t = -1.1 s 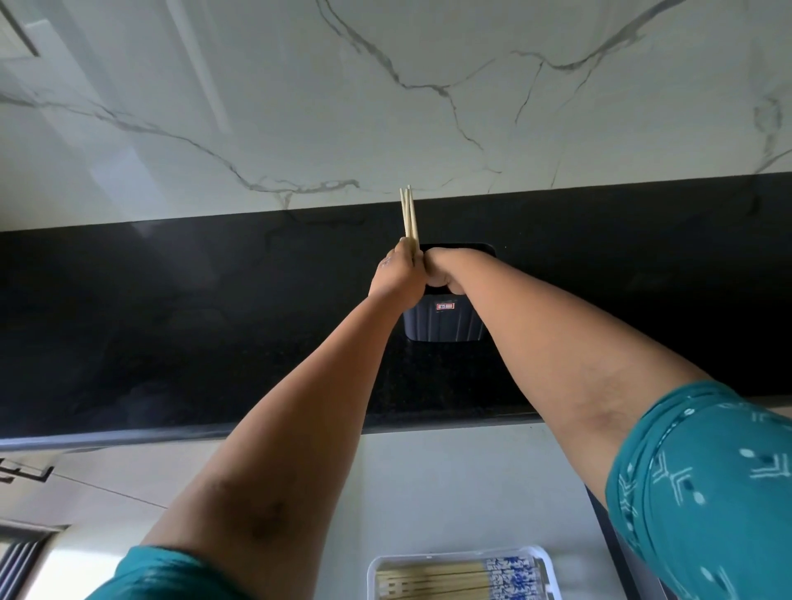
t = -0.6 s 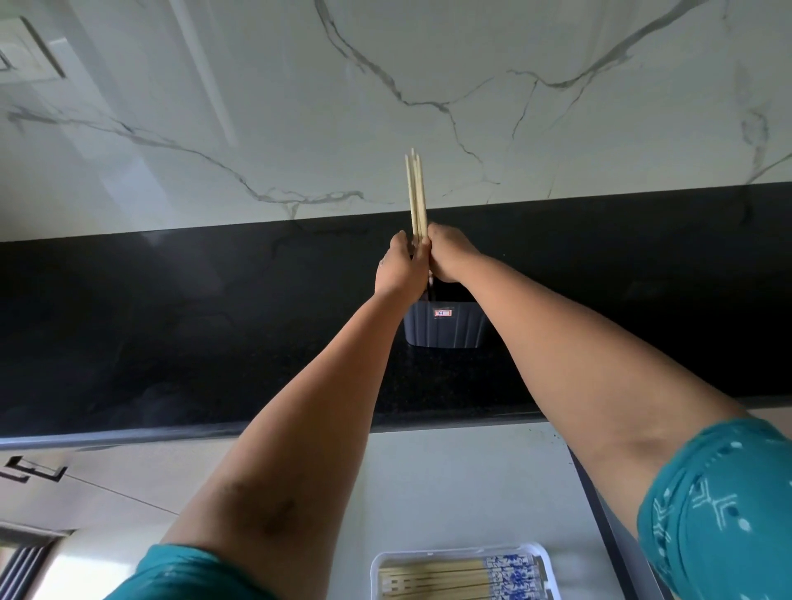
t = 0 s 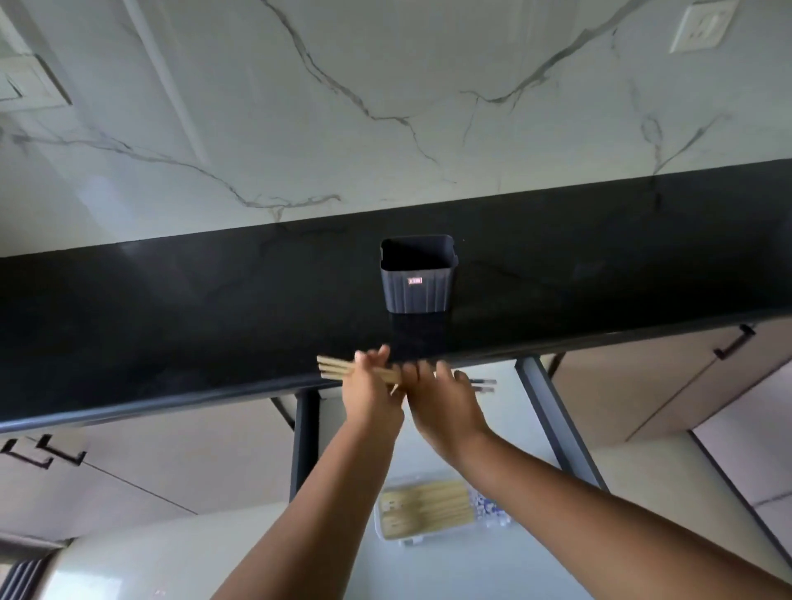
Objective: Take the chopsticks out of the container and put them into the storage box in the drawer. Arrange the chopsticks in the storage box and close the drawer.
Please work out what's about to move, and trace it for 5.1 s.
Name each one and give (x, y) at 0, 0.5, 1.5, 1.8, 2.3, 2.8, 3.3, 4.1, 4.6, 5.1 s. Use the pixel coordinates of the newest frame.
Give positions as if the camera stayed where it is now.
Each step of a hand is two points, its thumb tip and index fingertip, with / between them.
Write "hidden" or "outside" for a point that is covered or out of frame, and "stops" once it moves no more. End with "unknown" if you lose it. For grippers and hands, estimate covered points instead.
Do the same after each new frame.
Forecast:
bunch of wooden chopsticks: (403, 376) (434, 525) (448, 505) (436, 501) (444, 499) stops
left hand: (369, 359)/(384, 359) (413, 509)/(423, 511) (433, 510)/(418, 476) (429, 526)/(406, 491) (430, 519)/(414, 496) (365, 483)/(384, 504) (344, 480)/(360, 493) (357, 483)/(356, 511) (358, 487)/(350, 514) (353, 479)/(351, 502)
right hand: (421, 397)/(410, 378) (478, 534)/(489, 526) (496, 487)/(472, 469) (481, 508)/(474, 478) (465, 510)/(476, 495) (512, 456)/(499, 475) (520, 449)/(504, 471) (527, 452)/(529, 481) (530, 454)/(522, 489) (535, 449)/(532, 473)

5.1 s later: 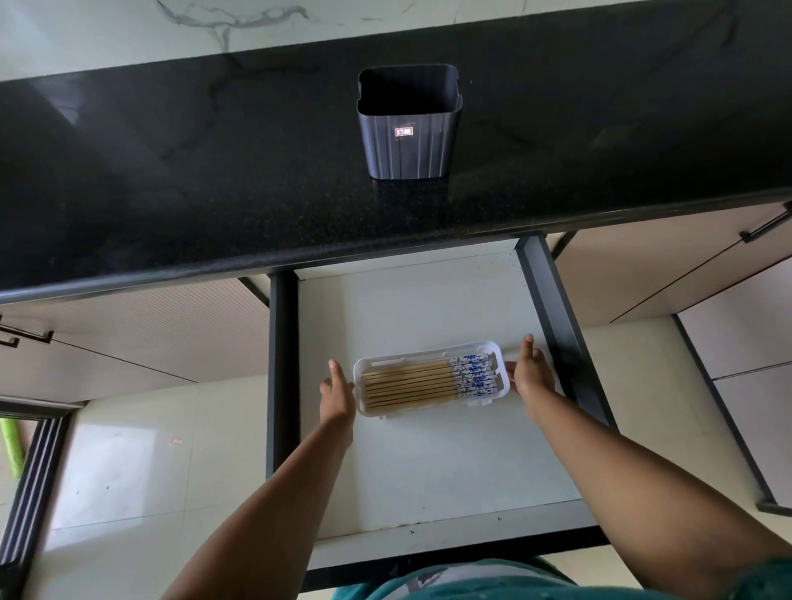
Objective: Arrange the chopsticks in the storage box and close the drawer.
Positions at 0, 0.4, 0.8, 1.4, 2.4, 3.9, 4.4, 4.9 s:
bunch of wooden chopsticks: (429, 382) (430, 381) (428, 381) (428, 381) (427, 387) (427, 406) (427, 406) hidden
white plastic storage box: (431, 380) (431, 379) (430, 379) (429, 379) (428, 382) (427, 404) (427, 404) hidden
kitchen drawer with black handle: (432, 407) (432, 407) (432, 407) (432, 407) (432, 407) (443, 428) (424, 324) (409, 274)
left hand: (333, 361)/(333, 381) (337, 351)/(344, 369) (342, 349)/(359, 369) (364, 393)/(363, 384) (362, 406)/(347, 388) (369, 491)/(368, 482) (355, 390)/(355, 378) (349, 292)/(356, 294)
right hand: (527, 334)/(519, 356) (516, 329)/(509, 351) (513, 326)/(503, 349) (492, 365)/(496, 374) (494, 389)/(496, 378) (506, 530)/(501, 509) (484, 399)/(470, 374) (474, 298)/(479, 291)

